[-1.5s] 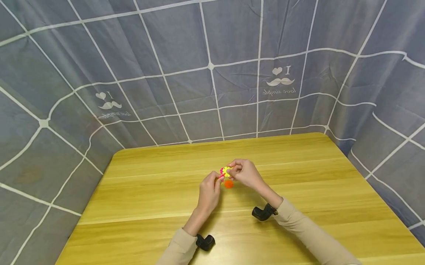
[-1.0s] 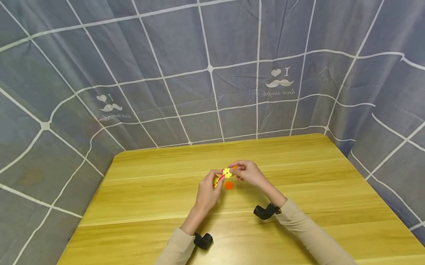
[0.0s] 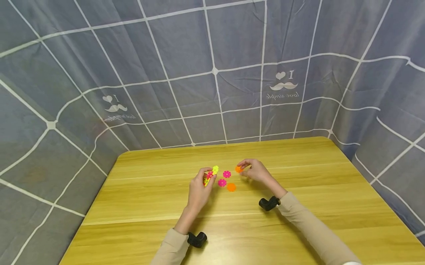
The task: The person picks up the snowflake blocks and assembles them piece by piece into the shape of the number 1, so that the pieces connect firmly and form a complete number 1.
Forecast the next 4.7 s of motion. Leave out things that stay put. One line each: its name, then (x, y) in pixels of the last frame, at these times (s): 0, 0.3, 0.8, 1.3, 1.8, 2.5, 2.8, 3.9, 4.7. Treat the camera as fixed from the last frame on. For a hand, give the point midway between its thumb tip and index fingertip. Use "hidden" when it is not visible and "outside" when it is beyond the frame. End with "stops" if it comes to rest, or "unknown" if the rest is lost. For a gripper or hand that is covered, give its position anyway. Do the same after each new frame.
yellow and red snowflake block chain: (211, 175) (210, 175) (214, 178) (214, 178) (213, 179) (214, 179) (216, 180) stops
orange snowflake block: (238, 169) (238, 169) (239, 168) (239, 169) (237, 172) (232, 168) (230, 168) (229, 169) (227, 171)
left hand: (212, 173) (212, 174) (217, 176) (218, 176) (216, 178) (217, 178) (219, 178) (223, 181) (222, 180)
right hand: (237, 170) (238, 170) (237, 168) (238, 170) (236, 171) (229, 167) (227, 167) stops

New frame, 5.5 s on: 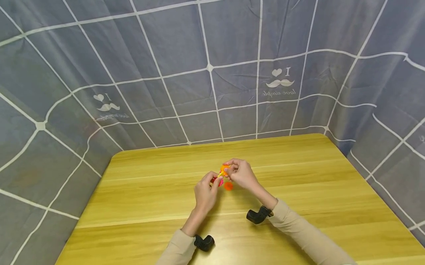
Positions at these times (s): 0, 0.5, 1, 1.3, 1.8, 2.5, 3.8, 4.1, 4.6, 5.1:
yellow and red snowflake block chain: (214, 180) (214, 180) (214, 179) (211, 180) (204, 177) (203, 175) (208, 176) stops
orange snowflake block: (224, 170) (224, 171) (223, 172) (220, 172) (211, 169) (210, 169) (215, 171) stops
orange snowflake block: (228, 186) (228, 186) (228, 186) (228, 186) (228, 186) (228, 186) (229, 185) (229, 182) (230, 176) (230, 168)
left hand: (219, 179) (218, 179) (220, 176) (216, 177) (209, 173) (208, 172) (214, 173) stops
right hand: (222, 169) (222, 169) (223, 167) (223, 165) (226, 175) (226, 185) (226, 187) (227, 182) (228, 173) (228, 166)

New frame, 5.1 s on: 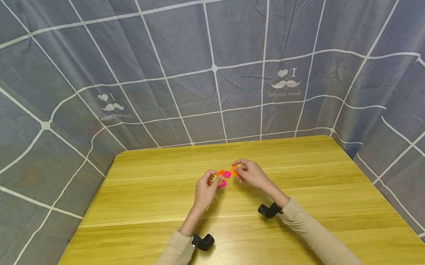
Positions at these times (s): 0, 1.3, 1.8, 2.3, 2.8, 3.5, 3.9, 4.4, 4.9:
yellow and red snowflake block chain: (213, 180) (220, 184) (221, 184) (220, 185) (215, 186) (210, 188) (206, 195) (206, 194) (208, 189)
orange snowflake block: (221, 173) (224, 175) (224, 175) (223, 176) (221, 181) (216, 180) (211, 177) stops
orange snowflake block: (234, 171) (230, 169) (229, 170) (228, 172) (226, 176) (220, 174) (214, 170) stops
right hand: (231, 168) (226, 167) (226, 168) (225, 170) (225, 174) (227, 171) (225, 174) (221, 182) (220, 186)

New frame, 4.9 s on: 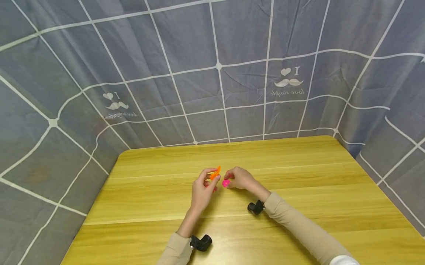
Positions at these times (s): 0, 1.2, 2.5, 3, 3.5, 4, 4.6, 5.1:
yellow and red snowflake block chain: (212, 188) hidden hidden hidden hidden hidden hidden (205, 211)
orange snowflake block: (213, 175) (219, 178) (221, 179) (222, 180) (222, 180) (219, 181) (218, 181) (215, 179)
orange snowflake block: (218, 170) (223, 173) (226, 175) (227, 175) (227, 176) (225, 176) (223, 175) (220, 175)
pink snowflake block: (226, 183) (232, 164) (231, 168) (231, 170) (231, 170) (231, 170) (228, 170) (225, 169)
left hand: (216, 174) (222, 175) (225, 177) (226, 178) (227, 177) (226, 175) (223, 175) (222, 174)
right hand: (223, 185) (230, 162) (228, 166) stops

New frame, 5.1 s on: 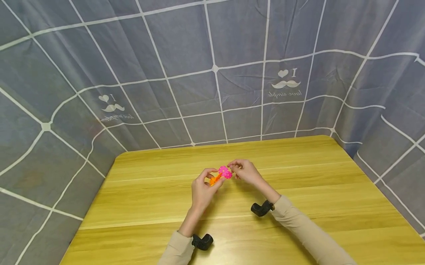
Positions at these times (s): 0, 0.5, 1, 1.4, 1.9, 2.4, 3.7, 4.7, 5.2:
yellow and red snowflake block chain: (203, 213) (204, 212) (205, 211) (206, 211) (206, 212) (206, 212) (205, 220) (212, 209) (226, 201)
orange snowflake block: (212, 181) (208, 181) (208, 180) (208, 180) hidden hidden hidden hidden (230, 180)
orange snowflake block: (218, 177) (212, 174) (212, 174) (213, 174) (214, 175) (215, 175) (219, 176) (222, 174) (230, 172)
pink snowflake block: (223, 171) (216, 167) (218, 168) (218, 168) (219, 169) (220, 169) (224, 170) (227, 168) (232, 165)
pink snowflake block: (228, 174) (228, 174) (227, 174) (229, 176) (231, 167) (229, 161) (227, 163) (229, 161) (233, 158)
right hand: (227, 167) (227, 175) (225, 176) (228, 175) (229, 164) (226, 157) (224, 162) (226, 160) (232, 156)

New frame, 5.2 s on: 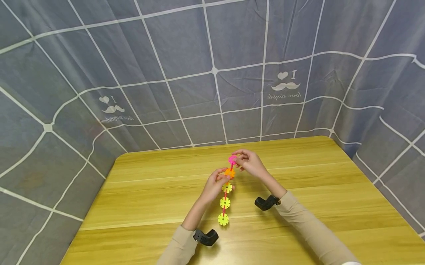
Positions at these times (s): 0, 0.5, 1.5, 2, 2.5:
yellow and red snowflake block chain: (225, 202) (232, 204) (233, 197) stops
left hand: (226, 173) (227, 179) (227, 185) stops

